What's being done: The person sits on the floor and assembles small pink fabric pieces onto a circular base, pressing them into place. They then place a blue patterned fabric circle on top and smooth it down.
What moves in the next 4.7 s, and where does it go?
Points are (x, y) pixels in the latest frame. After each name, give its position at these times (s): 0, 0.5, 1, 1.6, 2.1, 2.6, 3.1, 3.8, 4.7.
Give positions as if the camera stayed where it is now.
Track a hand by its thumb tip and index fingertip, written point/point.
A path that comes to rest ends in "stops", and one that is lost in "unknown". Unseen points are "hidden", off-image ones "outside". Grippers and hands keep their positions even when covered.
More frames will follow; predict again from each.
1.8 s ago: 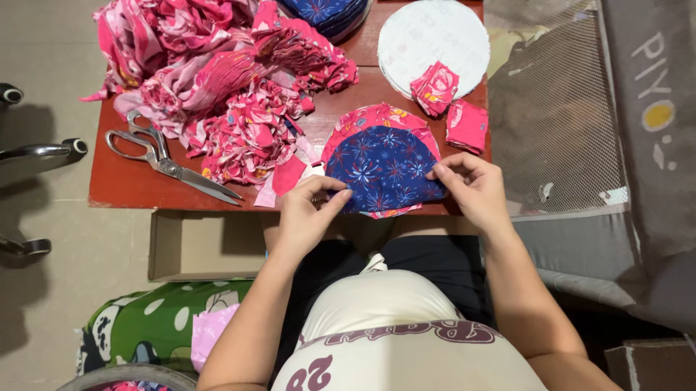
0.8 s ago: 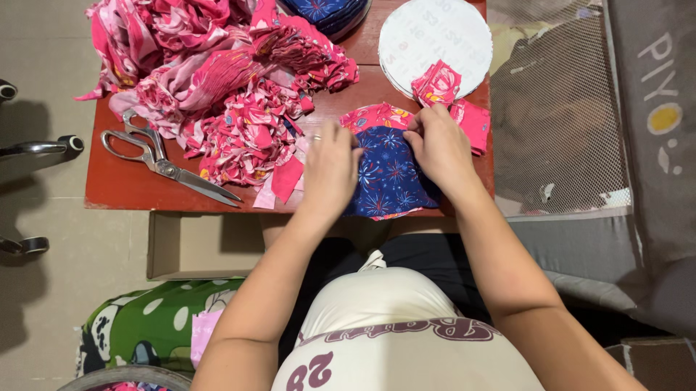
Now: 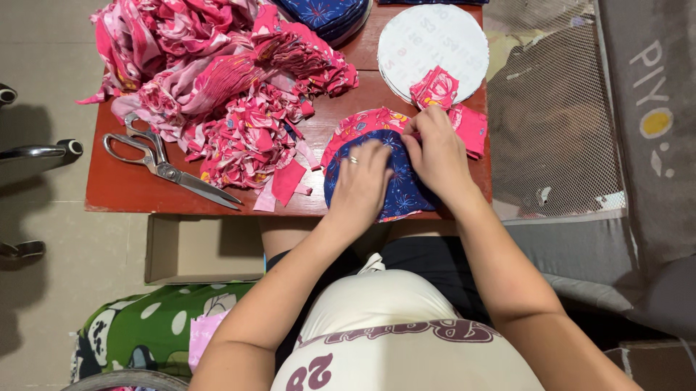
large rounded blue fireworks-print fabric piece: (387, 174) (381, 184) (378, 192) (383, 178) (378, 160) (375, 152) (370, 150) (376, 151) (414, 160)
left hand: (390, 173)/(389, 146) (358, 165)/(356, 155) (339, 181)/(356, 182) (338, 162)/(357, 154) (343, 147)/(350, 138) (339, 144)/(347, 135) (345, 152)/(324, 118) (401, 168)/(401, 137) (407, 176)/(404, 137)
right hand: (405, 136)/(412, 131) (417, 153)/(414, 148) (418, 171)/(411, 159) (422, 151)/(411, 130) (411, 142)/(402, 123) (407, 134)/(399, 115) (404, 132)/(397, 113) (423, 131)/(413, 109) (432, 155)/(441, 124)

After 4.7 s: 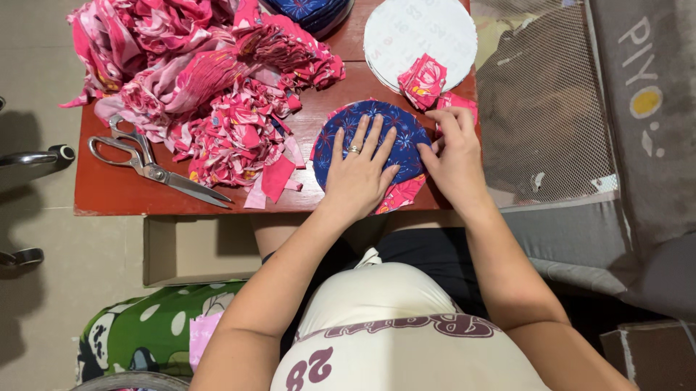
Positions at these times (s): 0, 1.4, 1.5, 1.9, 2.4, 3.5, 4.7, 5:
small blue fireworks-print fabric half-circle: outside outside outside outside outside (416, 186) (385, 175) (381, 175)
left hand: (396, 169)/(392, 129) (414, 61)/(403, 36) (414, 51)/(402, 23) (411, 31)/(403, 3) outside (428, 173)/(426, 175) (346, 179)/(332, 158) (341, 175)/(321, 143)
right hand: (420, 146)/(427, 114) (424, 18)/(425, 18) (420, 1)/outside outside outside (440, 169)/(436, 149) (430, 144)/(436, 135) (427, 142)/(432, 131)

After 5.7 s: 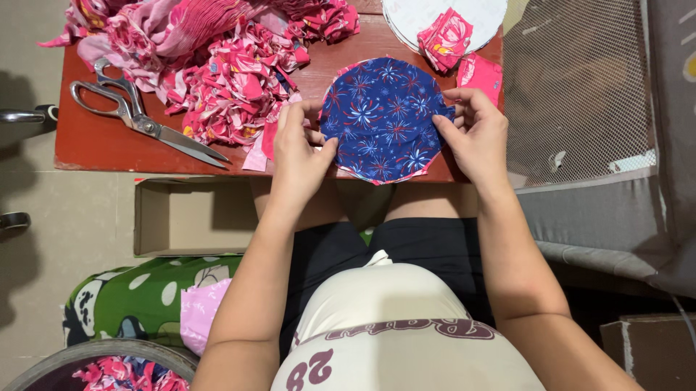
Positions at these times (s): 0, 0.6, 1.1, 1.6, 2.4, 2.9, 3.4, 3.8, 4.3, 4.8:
left hand: (334, 140)/(321, 107) (331, 140)/(321, 110) (322, 136)/(315, 111) (420, 171)/(418, 130) (404, 163)/(395, 117) (400, 139)/(387, 88) (392, 134)/(380, 87) (395, 132)/(379, 90) (313, 132)/(310, 121) (322, 140)/(317, 131)
right hand: (435, 118)/(444, 95) (455, 111)/(462, 90) (447, 141)/(443, 128) (439, 153)/(433, 133) (389, 183)/(413, 120) (370, 156)/(387, 89) (371, 144)/(389, 84) (376, 139)/(396, 86) (372, 137)/(385, 80) (345, 186)/(351, 122)

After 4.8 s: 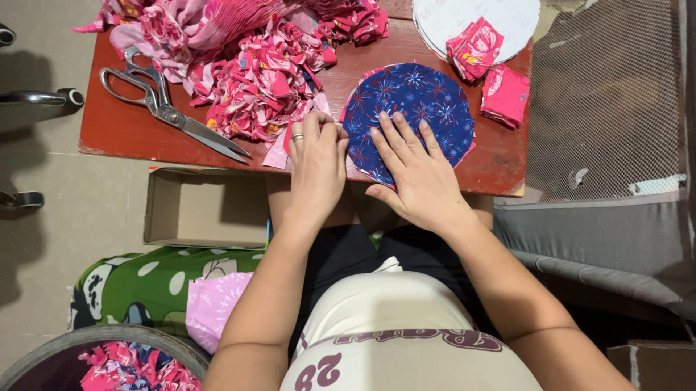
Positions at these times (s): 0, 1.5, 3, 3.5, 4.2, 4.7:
small blue fireworks-print fabric half-circle: (407, 161) (417, 162) (539, 196) stops
left hand: (345, 143)/(341, 134) (367, 166)/(363, 154) (384, 174)/(382, 164) (401, 176)/(397, 162) (423, 162)/(423, 152) (377, 162)/(374, 157)
right hand: (365, 190)/(375, 128) (425, 175)/(418, 164) (443, 167)/(448, 156) (444, 163)/(447, 158) (438, 157)/(441, 149) (444, 152)/(444, 144)

